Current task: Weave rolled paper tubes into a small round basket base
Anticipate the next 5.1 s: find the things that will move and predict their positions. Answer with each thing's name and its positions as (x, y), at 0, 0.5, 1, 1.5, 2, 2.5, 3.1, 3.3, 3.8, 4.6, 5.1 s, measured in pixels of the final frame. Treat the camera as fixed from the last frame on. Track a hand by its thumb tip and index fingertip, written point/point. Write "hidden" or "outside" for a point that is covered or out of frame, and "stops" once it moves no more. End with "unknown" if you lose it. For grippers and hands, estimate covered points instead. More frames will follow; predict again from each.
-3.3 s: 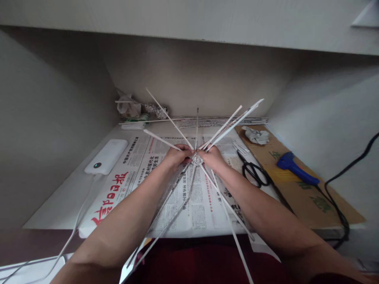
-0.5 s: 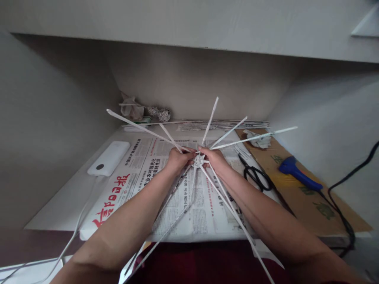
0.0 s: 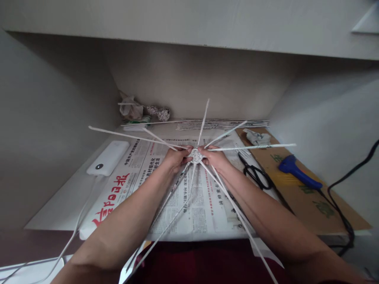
right hand: (197, 148)/(200, 148) (197, 149)/(199, 149) (194, 150)/(198, 151) (197, 149)/(200, 150) (197, 150)/(199, 151) (196, 149)/(198, 151) (194, 152)/(198, 150) (192, 153)/(196, 151) (195, 151)/(199, 150) (197, 147)/(197, 146) (192, 148)/(192, 153)

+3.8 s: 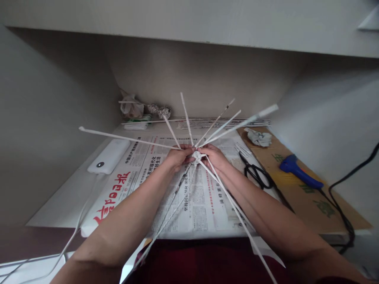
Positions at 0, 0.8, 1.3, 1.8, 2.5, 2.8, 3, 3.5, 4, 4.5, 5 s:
woven paper basket base with radiating tubes: (197, 155) (192, 150) (197, 150) (206, 153) (208, 152) (206, 155) (203, 157) (202, 157) (202, 158) (201, 150) (199, 153)
left hand: (198, 149)/(194, 148) (190, 144)/(187, 144) (194, 146)/(190, 145) (203, 152)/(200, 147) (200, 151)/(200, 146) (201, 149)/(198, 148) (203, 149)/(197, 148) (201, 151)/(196, 151) (202, 152)/(195, 150) (198, 148)/(195, 145) (198, 148)/(192, 143)
right hand: (196, 149)/(200, 149) (198, 146)/(198, 145) (193, 147)/(193, 152) (202, 141)/(206, 146) (203, 144)/(205, 147) (200, 146)/(204, 150) (198, 148)/(202, 151) (200, 148)/(202, 150) (199, 149)/(201, 150) (199, 143)/(202, 146) (198, 146)/(201, 149)

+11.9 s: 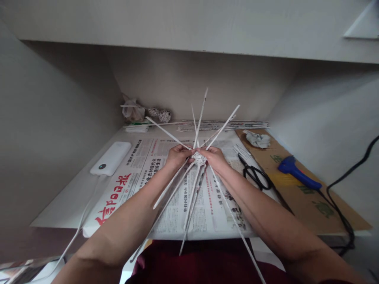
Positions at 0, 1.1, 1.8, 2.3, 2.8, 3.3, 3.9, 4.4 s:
woven paper basket base with radiating tubes: (199, 159) (201, 160) (201, 158) (204, 156) (208, 153) (201, 162) (198, 159) (198, 159)
right hand: (197, 148)/(199, 151) (198, 149)/(199, 152) (198, 148)/(199, 149) (200, 147)/(202, 146) (204, 147)/(206, 148) (196, 154)/(198, 153) (195, 161)/(199, 158) (195, 156)/(200, 156)

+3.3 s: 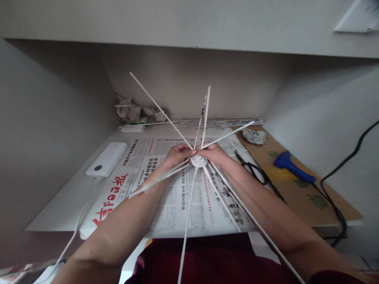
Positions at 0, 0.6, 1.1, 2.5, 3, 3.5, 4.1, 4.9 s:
left hand: (199, 152)/(193, 150) (195, 149)/(189, 151) (196, 149)/(191, 151) (193, 148)/(190, 152) (194, 148)/(189, 152) (197, 151)/(193, 152) (195, 149)/(189, 152) (196, 152)/(189, 155)

